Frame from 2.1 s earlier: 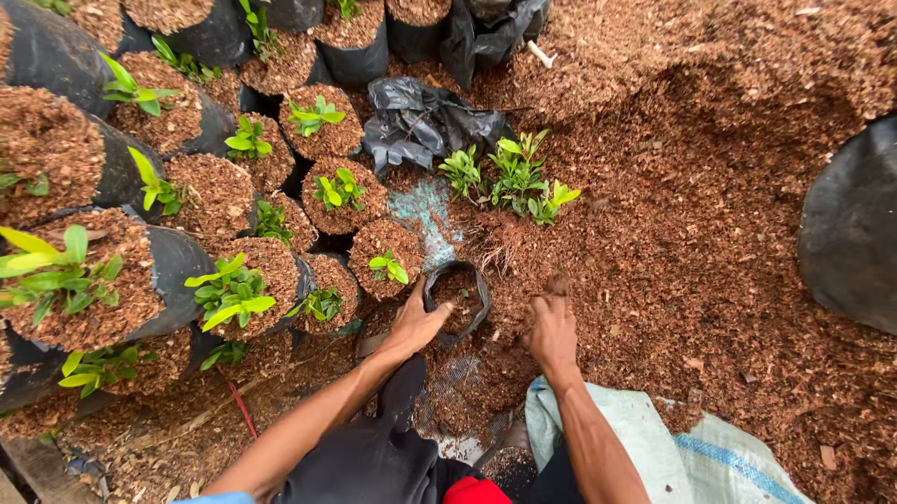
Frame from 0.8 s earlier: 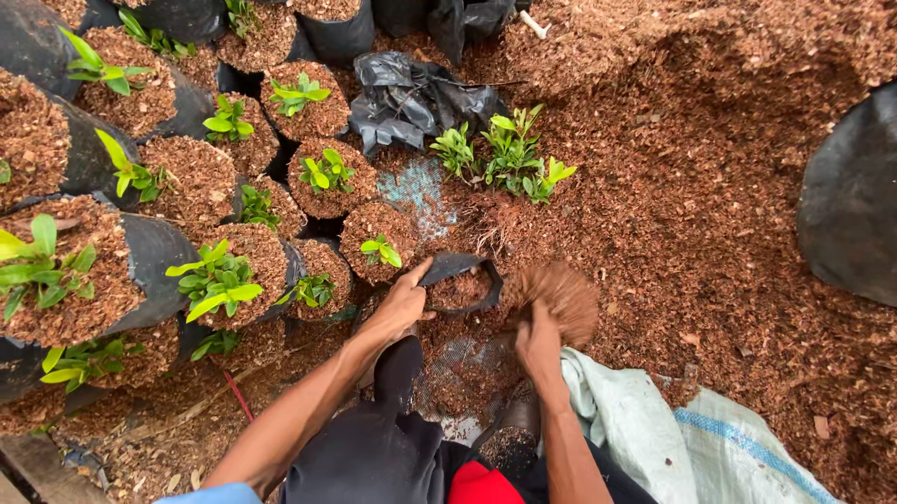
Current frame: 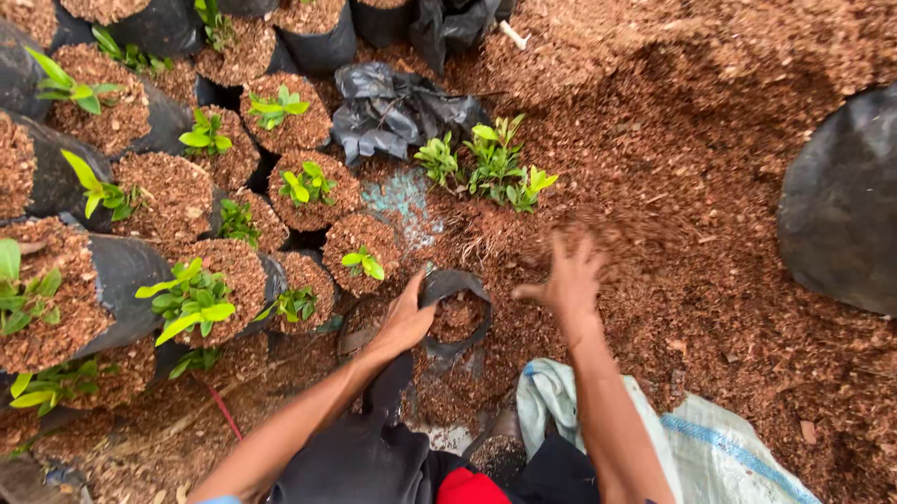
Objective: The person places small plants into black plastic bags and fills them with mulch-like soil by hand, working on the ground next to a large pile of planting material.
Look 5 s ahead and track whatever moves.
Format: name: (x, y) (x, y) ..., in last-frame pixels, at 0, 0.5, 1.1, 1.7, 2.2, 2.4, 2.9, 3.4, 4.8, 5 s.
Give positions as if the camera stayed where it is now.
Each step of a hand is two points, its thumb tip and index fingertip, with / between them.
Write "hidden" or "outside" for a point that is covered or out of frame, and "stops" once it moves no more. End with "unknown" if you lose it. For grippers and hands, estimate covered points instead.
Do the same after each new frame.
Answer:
small black plastic planting bag: (454, 311) (463, 306) (461, 315) (469, 315) (475, 309) (467, 312) (466, 323) stops
small seedling with yellow-green leaves: (530, 189) (530, 189) (530, 189) (530, 189) (530, 189) (530, 189) (541, 194) (557, 228) (580, 290) (596, 290)
tall seedling with yellow-green tip: (498, 150) (498, 150) (498, 150) (498, 150) (498, 150) (498, 150) (498, 150) (516, 162) (552, 224) (564, 236)
bunch of green seedlings: (461, 165) (461, 165) (461, 165) (461, 165) (461, 165) (461, 165) (461, 165) (485, 168) (497, 184) (501, 185)
left hand: (431, 306)/(420, 267) (444, 305)/(441, 272) (439, 315)/(430, 277) (446, 320)/(429, 286) (454, 301)/(453, 273) (438, 295)/(443, 288) (474, 228)/(499, 200) (504, 229)/(491, 216) (497, 215)/(493, 216) (502, 214)/(486, 210)
right hand: (515, 297)/(555, 235) (488, 352)/(483, 312) (520, 307)/(530, 291) (505, 343)/(517, 320) (467, 325)/(472, 307) (508, 288)/(505, 289) (511, 208)/(516, 207) (526, 224)/(531, 218) (553, 268)/(553, 265) (567, 268)/(567, 262)

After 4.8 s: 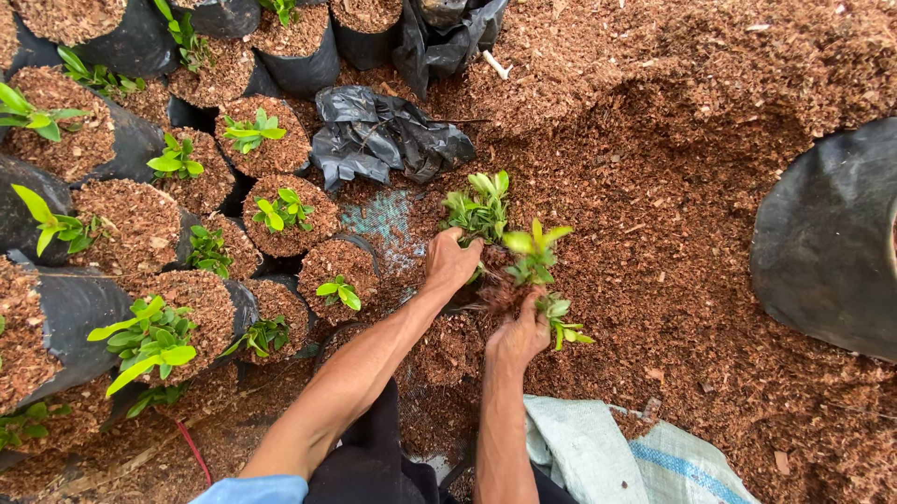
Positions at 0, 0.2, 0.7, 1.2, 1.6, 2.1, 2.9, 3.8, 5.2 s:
small seedling with yellow-green leaves: (559, 322) (575, 323) (574, 311) (644, 363) (617, 301) (571, 293) (541, 353) (559, 296) (659, 382)
tall seedling with yellow-green tip: (533, 253) (544, 266) (525, 268) (623, 346) (598, 243) (503, 234) (455, 232) (485, 259) (352, 200)
bunch of green seedlings: (478, 210) (483, 211) (470, 212) (406, 180) (442, 197) stops
left hand: (478, 242)/(474, 242) (483, 241)/(467, 235) (501, 246)/(468, 223) (450, 210)/(415, 187) (513, 290)/(470, 219) (510, 287)/(504, 268) (499, 261)/(508, 263) (496, 296)/(510, 283) (431, 228)/(443, 229)
right hand: (533, 297)/(534, 293) (547, 297)/(547, 290) (539, 294)/(536, 287) (609, 338)/(605, 328) (577, 290)/(577, 283) (533, 291)/(534, 277) (521, 318)/(526, 317) (495, 312)/(511, 304) (625, 342)/(611, 346)

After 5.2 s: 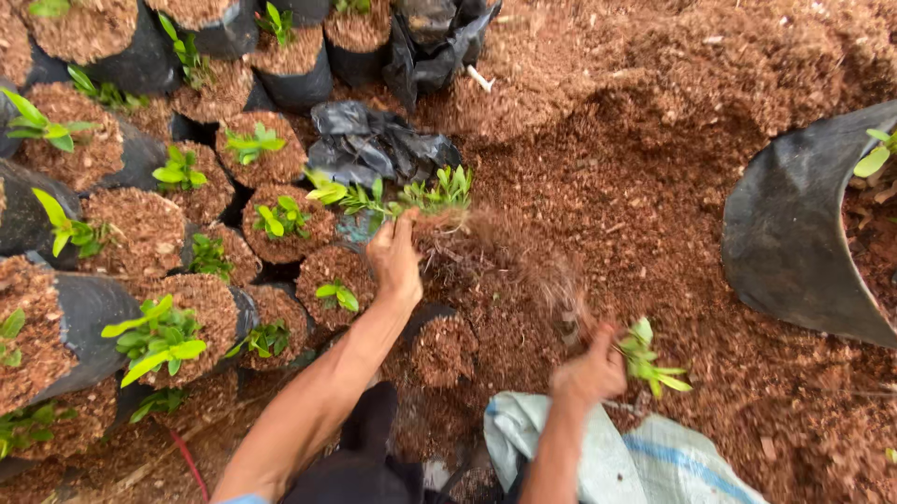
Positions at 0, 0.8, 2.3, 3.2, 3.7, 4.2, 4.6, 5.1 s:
small seedling with yellow-green leaves: (643, 360) (549, 259) (489, 268) (477, 259) (436, 257) (434, 295) (446, 337) (451, 341)
tall seedling with yellow-green tip: (353, 197) (501, 203) stops
left hand: (426, 225)/(437, 225) (516, 302)/(522, 286) (471, 308)/(484, 294) (476, 297)/(479, 274) (447, 289)/(444, 263) (444, 326)/(442, 310) (443, 348)/(449, 332) (438, 344)/(445, 331)
right hand: (611, 327)/(598, 332) (538, 296)/(536, 299) (484, 313)/(487, 310) (475, 317)/(499, 285) (427, 361)/(434, 336) (500, 349)/(538, 322) (446, 357)/(453, 334) (448, 339)/(449, 325)

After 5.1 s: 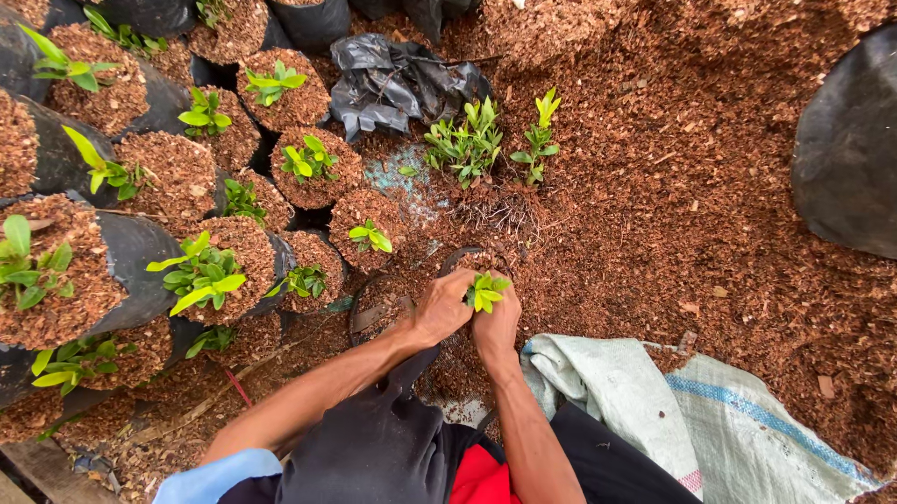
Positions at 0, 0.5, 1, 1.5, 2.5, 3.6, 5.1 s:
small seedling with yellow-green leaves: (486, 291) (491, 294) (495, 287) (508, 289) (492, 293) (481, 289) (480, 287)
left hand: (474, 294)/(480, 280) (467, 299)/(488, 285) (470, 296)/(482, 281) (466, 301)/(483, 281) (480, 297)/(477, 268) (459, 300)/(469, 267) (460, 294)/(476, 253)
right hand: (484, 289)/(485, 275) (513, 300)/(515, 284) (490, 303)/(500, 298) (500, 292)/(504, 276) (509, 305)/(513, 295) (513, 296)/(506, 274) (486, 304)/(493, 293)

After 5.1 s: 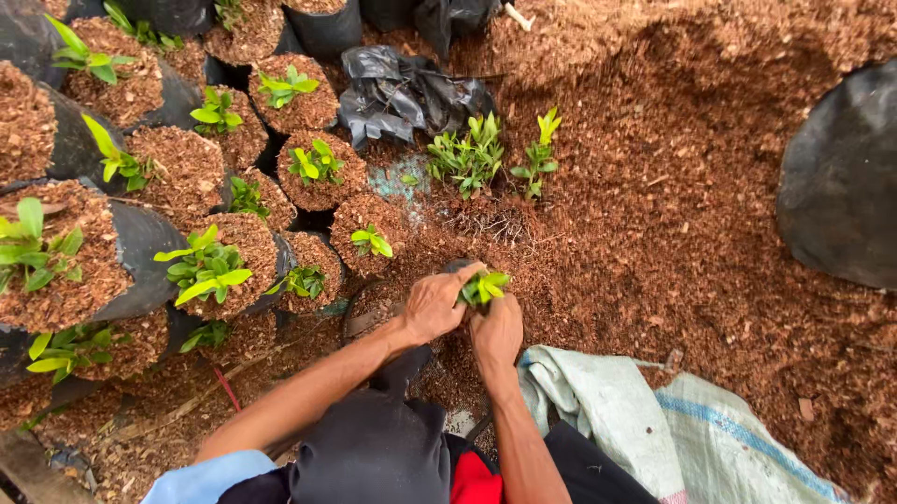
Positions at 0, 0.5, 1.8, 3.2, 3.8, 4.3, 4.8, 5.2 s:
small seedling with yellow-green leaves: (484, 288) (480, 310) stops
left hand: (458, 298)/(476, 259) (461, 284)/(457, 248) (458, 281)/(484, 264) (456, 272)/(460, 241) (446, 337)/(453, 336) (477, 318)/(486, 321) (480, 322)/(484, 322) (456, 359)/(455, 359)
right hand: (482, 310)/(490, 300) (492, 303)/(498, 286) (478, 290)/(477, 289) (484, 291)/(503, 289) (503, 335)/(515, 321) (493, 329)/(500, 321) (491, 331)/(492, 331) (463, 378)/(462, 364)

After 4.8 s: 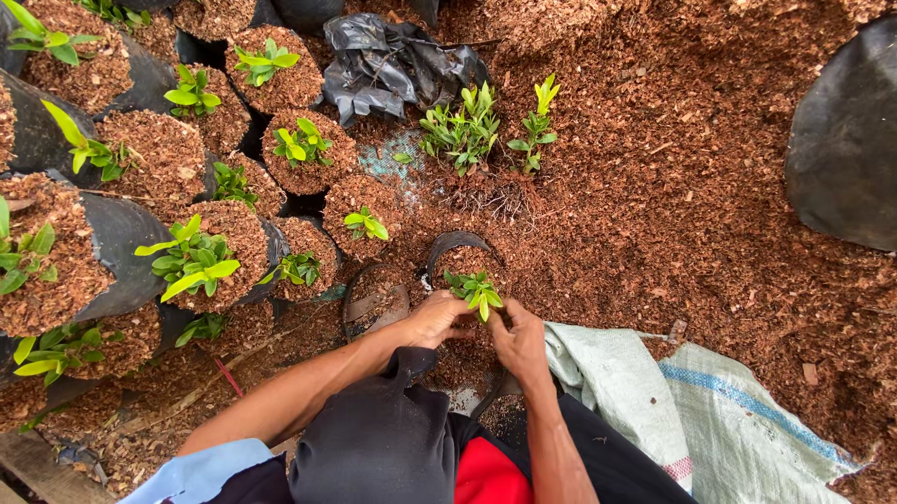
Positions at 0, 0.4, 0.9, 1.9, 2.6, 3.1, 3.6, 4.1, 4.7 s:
left hand: (478, 304)/(483, 305) (456, 343)/(455, 343) (430, 264)/(427, 235) (459, 262)/(449, 237) (474, 312)/(485, 288) (445, 298)/(465, 285) (431, 292)/(476, 254) (450, 291)/(482, 259) (459, 281)/(477, 268)
right hand: (490, 314)/(491, 314) (463, 361)/(462, 347) (507, 300)/(504, 278) (561, 248)/(606, 230) (498, 301)/(507, 282) (484, 292)/(487, 274) (476, 296)/(496, 271) (475, 333)/(475, 305) (485, 310)/(498, 282)

